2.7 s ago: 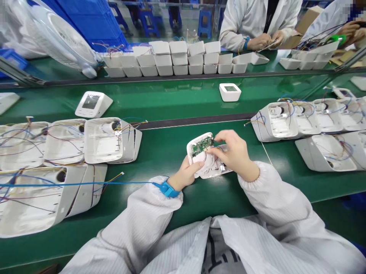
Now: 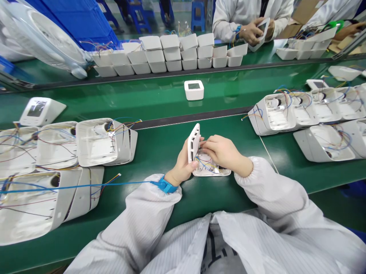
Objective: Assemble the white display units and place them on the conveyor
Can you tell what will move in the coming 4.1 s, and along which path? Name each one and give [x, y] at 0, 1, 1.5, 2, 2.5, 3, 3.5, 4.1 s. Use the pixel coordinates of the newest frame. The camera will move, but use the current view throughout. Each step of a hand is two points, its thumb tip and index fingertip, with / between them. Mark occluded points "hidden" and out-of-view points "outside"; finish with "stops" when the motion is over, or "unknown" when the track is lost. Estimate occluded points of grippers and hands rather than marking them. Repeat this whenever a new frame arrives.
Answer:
white display front panel: [194, 143] [199, 144] [197, 143] [199, 143] [203, 145] [212, 158] [214, 163] [209, 155]
white base housing with wires: [212, 166] [212, 166] [209, 167] [214, 166] [214, 166] [220, 169] [216, 168] [211, 160]
left hand: [197, 163]/[199, 137] [202, 162]/[203, 138] [200, 160]/[204, 140] [202, 162]/[205, 140] [208, 164]/[203, 136] [211, 174]/[218, 146] [213, 185]/[218, 151] [208, 157]/[202, 136]
right hand: [203, 148]/[200, 149] [202, 149]/[204, 151] [205, 171]/[205, 165] [212, 161]/[208, 163] [208, 155]/[207, 157] [215, 152]/[211, 155] [205, 145]/[201, 144] [208, 136]/[207, 134]

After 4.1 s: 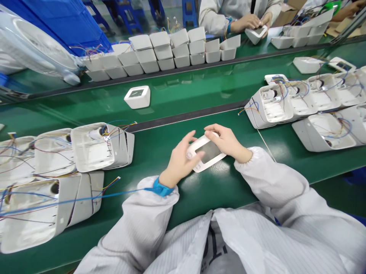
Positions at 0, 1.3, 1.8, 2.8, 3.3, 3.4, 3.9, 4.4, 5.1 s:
white display front panel: [206, 152] [194, 152] [189, 137] [192, 149] [187, 126] [178, 128] [99, 96] stops
white base housing with wires: [208, 157] [199, 154] [192, 141] [190, 143] [197, 128] [189, 130] [105, 99] stops
white display front panel: [276, 79] [276, 79] [276, 79] [276, 79] [276, 79] [276, 79] [276, 79] [223, 90] [150, 147]
left hand: [205, 154]/[198, 134] [194, 142]/[197, 143] [179, 137]/[185, 131] [202, 148]/[188, 136] [202, 149]/[198, 135] [203, 150]/[201, 138] [203, 151]/[203, 144] [204, 152]/[203, 145] [172, 129]/[189, 127]
right hand: [204, 133]/[204, 132] [205, 133]/[205, 129] [204, 136]/[200, 129] [200, 149]/[195, 138] [220, 116]/[221, 126] [220, 114]/[220, 126] [193, 109]/[192, 110] [215, 101]/[219, 96] [193, 126]/[190, 118]

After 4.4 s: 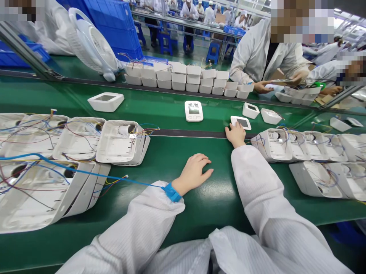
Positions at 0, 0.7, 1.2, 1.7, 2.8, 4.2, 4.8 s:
white display front panel: [241, 123] [201, 156] [203, 154] [201, 155] [192, 151] [220, 157] [221, 161]
white base housing with wires: [271, 116] [271, 116] [271, 116] hidden [212, 165] [217, 179] [217, 179]
left hand: [212, 170]/[213, 164] [192, 143]/[205, 145] [198, 151]/[208, 151] [204, 157]/[210, 154] [187, 151]/[189, 141] [205, 166]/[212, 158] [207, 170]/[210, 158]
right hand: [227, 128]/[230, 124] [209, 145]/[207, 137] [216, 136]/[215, 132] unknown

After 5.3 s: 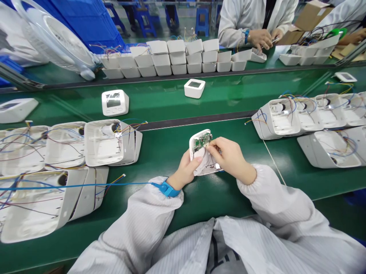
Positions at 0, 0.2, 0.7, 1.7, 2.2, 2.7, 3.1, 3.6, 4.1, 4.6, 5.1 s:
white display front panel: [201, 150] [200, 150] [203, 152] [204, 141] [205, 149] [200, 147] [196, 145] [201, 148] [197, 147] [199, 146] [203, 146]
left hand: [202, 157]/[206, 146] [202, 158]/[207, 146] [201, 161]/[211, 151] [213, 168]/[201, 131] [210, 169]/[201, 136] [206, 163]/[201, 140] [204, 161]/[203, 143] [203, 163]/[204, 141] [202, 166]/[204, 142] [203, 163]/[207, 142] [206, 164]/[208, 143]
right hand: [207, 147]/[210, 151] [208, 146]/[210, 139] [211, 147]/[210, 133] [214, 144]/[211, 133] [209, 155]/[209, 155] [204, 152]/[205, 150] [204, 151]/[204, 148] [207, 151]/[206, 153] stops

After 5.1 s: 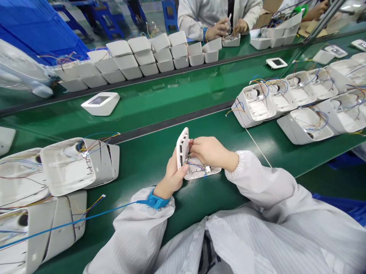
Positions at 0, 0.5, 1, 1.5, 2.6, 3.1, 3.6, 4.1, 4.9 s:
white display front panel: [182, 148] [182, 150] [180, 149] [190, 153] [202, 164] [193, 160] [187, 164] [189, 167] [180, 150]
white base housing with wires: [202, 167] [199, 167] [204, 166] [204, 166] [204, 169] [192, 157] [186, 156] [187, 159] [182, 153]
left hand: [188, 166]/[188, 143] [187, 166]/[188, 143] [187, 166]/[188, 143] [200, 171]/[189, 141] [206, 181]/[203, 147] [192, 158]/[187, 142] [187, 155]/[189, 150] [191, 157]/[193, 151] [171, 145]/[176, 141]
right hand: [190, 153]/[192, 154] [196, 177]/[195, 168] [197, 166]/[195, 166] [199, 154]/[202, 157] [191, 140]/[190, 142] [191, 141]/[190, 132] [190, 141]/[190, 137] [190, 142]/[193, 142] [192, 136]/[189, 129]

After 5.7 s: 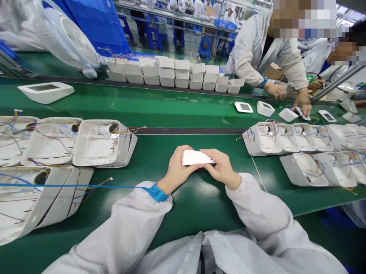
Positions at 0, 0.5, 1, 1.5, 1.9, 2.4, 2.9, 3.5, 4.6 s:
white display front panel: [199, 162] [205, 146] [172, 108] stops
white base housing with wires: [197, 157] [206, 150] [172, 112] stops
white display front panel: [244, 107] [244, 107] [244, 107] [228, 105] [215, 105] [204, 149] [228, 157] [219, 152] [212, 152]
white base housing with wires: [303, 170] [303, 170] [303, 170] [303, 170] [303, 170] [303, 170] [303, 170] [258, 177] [209, 173]
left hand: [202, 163]/[192, 152] [198, 157]/[189, 140] [198, 159]/[198, 151] [198, 160]/[200, 157] [196, 157]/[198, 154] [181, 141]/[197, 142] [174, 143]/[199, 145] [173, 141]/[190, 138] [191, 159]/[198, 149]
right hand: [202, 163]/[198, 151] [213, 145]/[212, 141] [202, 121]/[201, 124] [216, 112]/[220, 110] [219, 115]/[217, 109] [210, 137]/[208, 134] [274, 166]/[277, 160] [266, 195]/[264, 197] [206, 153]/[203, 154]

